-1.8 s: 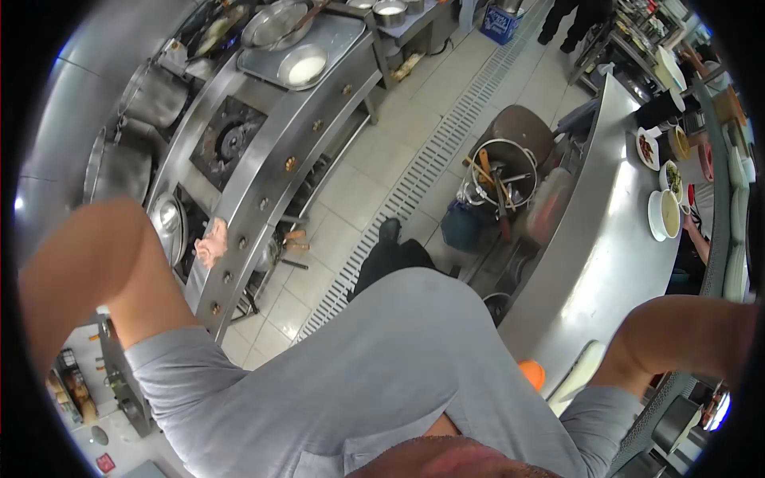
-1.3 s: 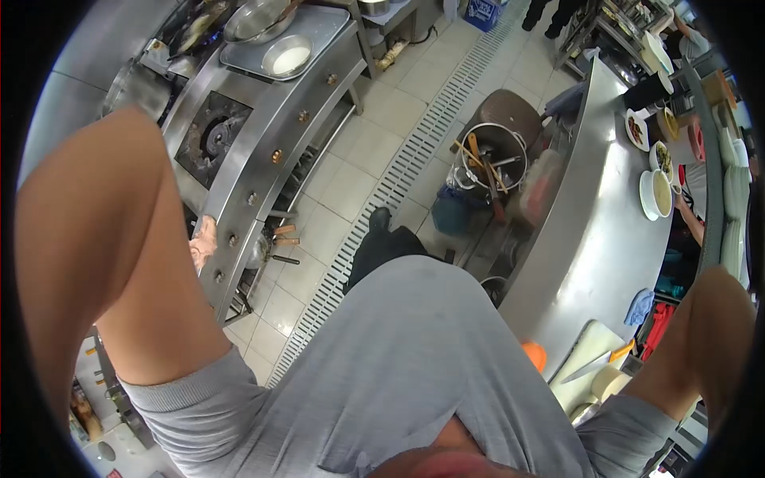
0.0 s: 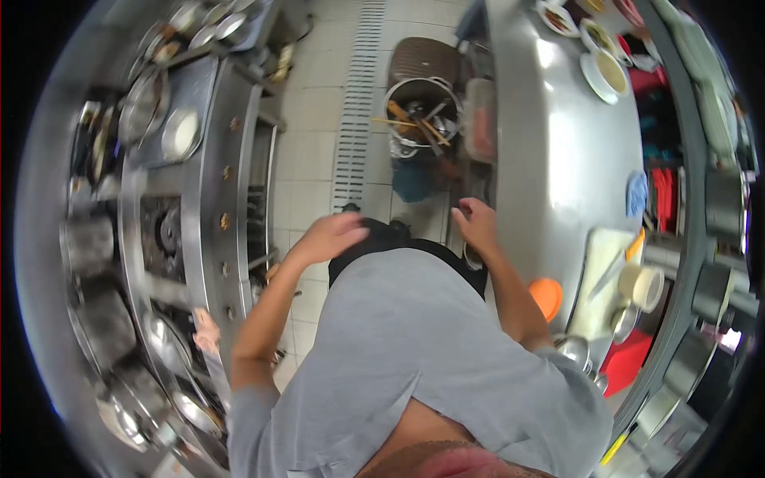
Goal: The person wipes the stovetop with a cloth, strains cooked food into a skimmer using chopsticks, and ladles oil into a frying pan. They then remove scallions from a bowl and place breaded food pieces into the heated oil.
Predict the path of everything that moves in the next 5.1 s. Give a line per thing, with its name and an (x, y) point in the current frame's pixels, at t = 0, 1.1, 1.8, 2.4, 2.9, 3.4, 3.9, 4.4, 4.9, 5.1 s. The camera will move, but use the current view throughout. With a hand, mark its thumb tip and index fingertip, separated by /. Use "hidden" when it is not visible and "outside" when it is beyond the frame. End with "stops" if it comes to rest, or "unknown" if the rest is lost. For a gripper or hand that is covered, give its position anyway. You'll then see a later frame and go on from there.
left hand: (364, 232)/(362, 220) (444, 265)/(448, 265) (359, 152)/(374, 133) (342, 165)/(351, 135) (316, 189)/(312, 159) (340, 245)/(349, 212) (393, 375)/(444, 344) (288, 384)/(322, 361) (258, 373)/(276, 344) (245, 367)/(256, 338)
right hand: (455, 211)/(462, 202) (440, 268)/(456, 222) (478, 260)/(466, 240) (435, 233)/(438, 230) (452, 233)/(464, 230) (482, 211)/(509, 191) (475, 222)/(510, 196) (469, 230)/(503, 199) (466, 228)/(492, 194) (467, 227)/(494, 194)

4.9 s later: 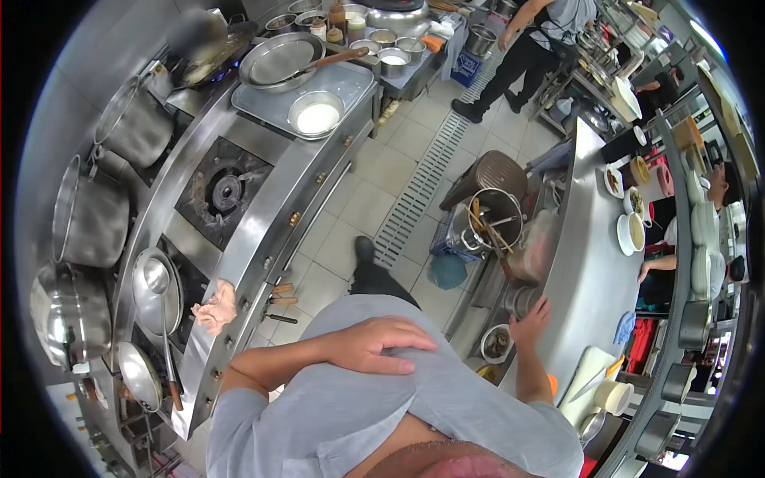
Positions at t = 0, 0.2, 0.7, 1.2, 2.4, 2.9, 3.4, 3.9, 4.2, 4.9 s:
round wire mesh skimmer: (282, 61) (282, 61) (282, 61) (282, 61) (282, 61) (282, 61) (282, 61) (280, 60) (275, 61) (250, 13)
left hand: (410, 371)/(435, 347) (402, 362)/(423, 336) (419, 365)/(441, 350) (412, 368)/(426, 358) (394, 331)/(410, 307) (298, 291)/(303, 266) (298, 220)/(290, 205) (234, 284)/(223, 268) (219, 308)/(211, 293) (210, 277)/(202, 264)
right hand: (515, 317)/(547, 297) (516, 317)/(548, 297) (518, 319)/(550, 300) (516, 318)/(546, 297) (518, 318)/(547, 298) (484, 261)/(497, 252) (313, 84)/(304, 99) (288, 85)/(283, 88) (284, 91)/(278, 94) (261, 65)/(259, 67)

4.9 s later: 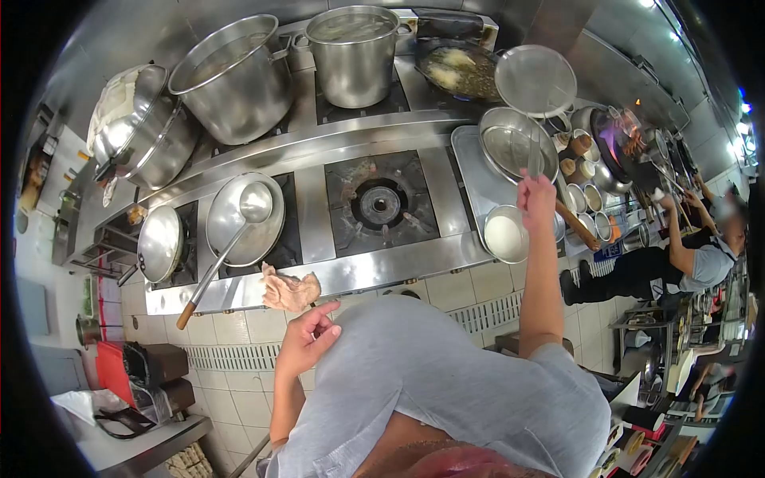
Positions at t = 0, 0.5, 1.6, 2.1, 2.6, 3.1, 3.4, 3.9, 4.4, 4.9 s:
round wire mesh skimmer: (535, 81) (468, 34) (497, 59) (482, 51) (474, 37) (473, 44) (474, 51) (495, 74) (477, 67) (485, 61)
left hand: (339, 331)/(337, 308) (357, 335)/(353, 313) stops
right hand: (527, 176)/(522, 173) (506, 97)/(506, 96) (526, 111)/(528, 116) (518, 103)/(523, 108) (529, 103)/(526, 106) (531, 109)/(529, 111) (534, 112)/(533, 114) (517, 114)/(516, 118) (506, 108)/(503, 108) (523, 109)/(522, 113)

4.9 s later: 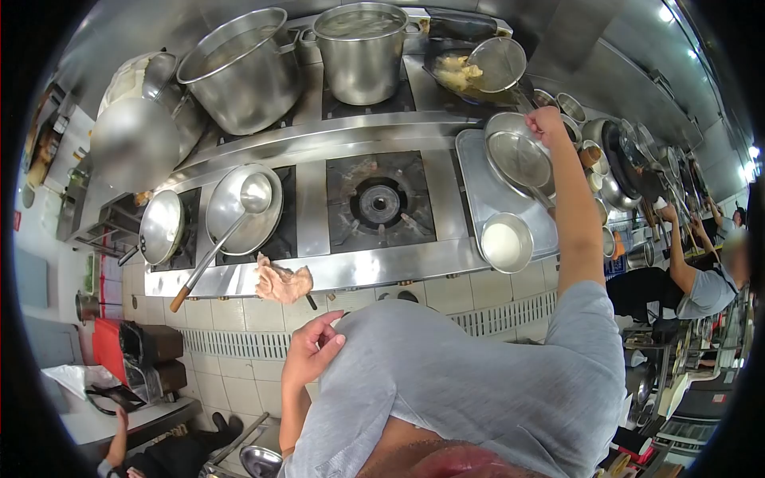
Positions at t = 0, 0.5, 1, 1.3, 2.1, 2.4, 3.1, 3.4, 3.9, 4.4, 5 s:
round wire mesh skimmer: (496, 65) (500, 55) (495, 55) (513, 57) (541, 142) (523, 151) stops
left hand: (343, 339)/(340, 316) (342, 338)/(341, 314) (340, 339)/(339, 317) (340, 340)/(339, 317) (352, 329)/(355, 306) (366, 329)/(378, 307) (358, 405)/(379, 402) (381, 416)/(396, 411) (339, 355)/(328, 355) (278, 391)/(275, 395) (213, 371)/(220, 357)
right hand: (529, 115)/(528, 119) (537, 123)/(539, 128) (537, 124)/(535, 130) (545, 126)/(543, 131) (544, 227)/(538, 224) (548, 226)/(534, 225) (396, 451)/(391, 447) (405, 465)/(403, 462) outside outside (333, 409)/(344, 401)

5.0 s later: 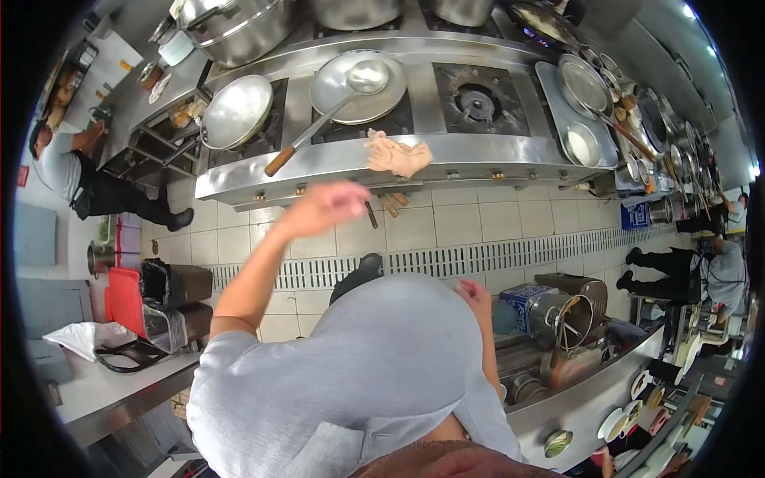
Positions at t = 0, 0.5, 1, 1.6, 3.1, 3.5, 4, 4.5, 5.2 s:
steel ladle with wooden handle: (357, 86) (357, 86) (363, 84) (477, 154) (615, 160) (623, 71) (597, 35) (578, 33) (570, 36)
silver frying pan with black handle: (357, 87) (357, 87) (362, 87) (426, 108) (481, 119) (494, 82) (522, 63) (537, 54) (545, 56)
left hand: (361, 211)/(366, 198) (295, 148)/(301, 157) (322, 147)/(330, 152) (342, 199)/(344, 191) (426, 200)/(432, 201) (449, 139)/(455, 143) (510, 110)/(511, 117) (549, 104)/(545, 108) (554, 100)/(554, 106)
right hand: (457, 287)/(463, 282) (301, 176)/(312, 185) (313, 137)/(305, 144) (485, 323)/(491, 316) (579, 300)/(581, 295) (645, 161)/(645, 162) (629, 69)/(627, 65) (614, 59)/(616, 61) (611, 46)/(613, 47)

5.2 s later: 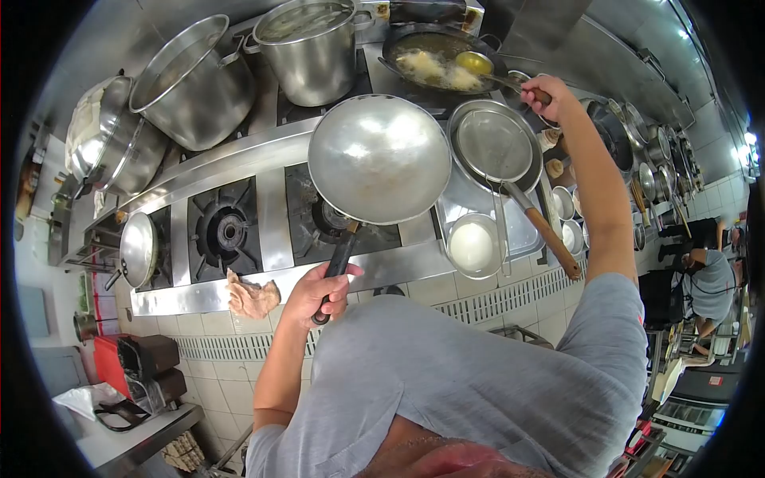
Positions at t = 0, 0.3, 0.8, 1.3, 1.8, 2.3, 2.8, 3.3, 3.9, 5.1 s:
steel ladle with wooden handle: (480, 67) (487, 66) (485, 64) (463, 78) (420, 133) (419, 137) (430, 100) (477, 45) (482, 62) (465, 66)
silver frying pan with black handle: (379, 159) (397, 153) (417, 141) (418, 136) (402, 137) (397, 136) (398, 128) (405, 117) (402, 111) (416, 117)
left hand: (343, 278)/(356, 273) (358, 260)/(372, 258) (383, 221)/(396, 225) (388, 205)/(400, 209) (373, 208)/(386, 213) (366, 207)/(380, 212) (367, 202)/(381, 207) (373, 194)/(385, 200) (374, 195)/(387, 199) (387, 185)/(399, 190)
right hand: (523, 83)/(526, 86) (534, 78)/(538, 79) (552, 75)/(557, 79) (578, 114)/(576, 118) (550, 200)/(533, 181) (535, 231)/(526, 197) (551, 219)/(541, 177) (557, 116)/(548, 101) (520, 93)/(523, 94) (571, 97)/(568, 100)

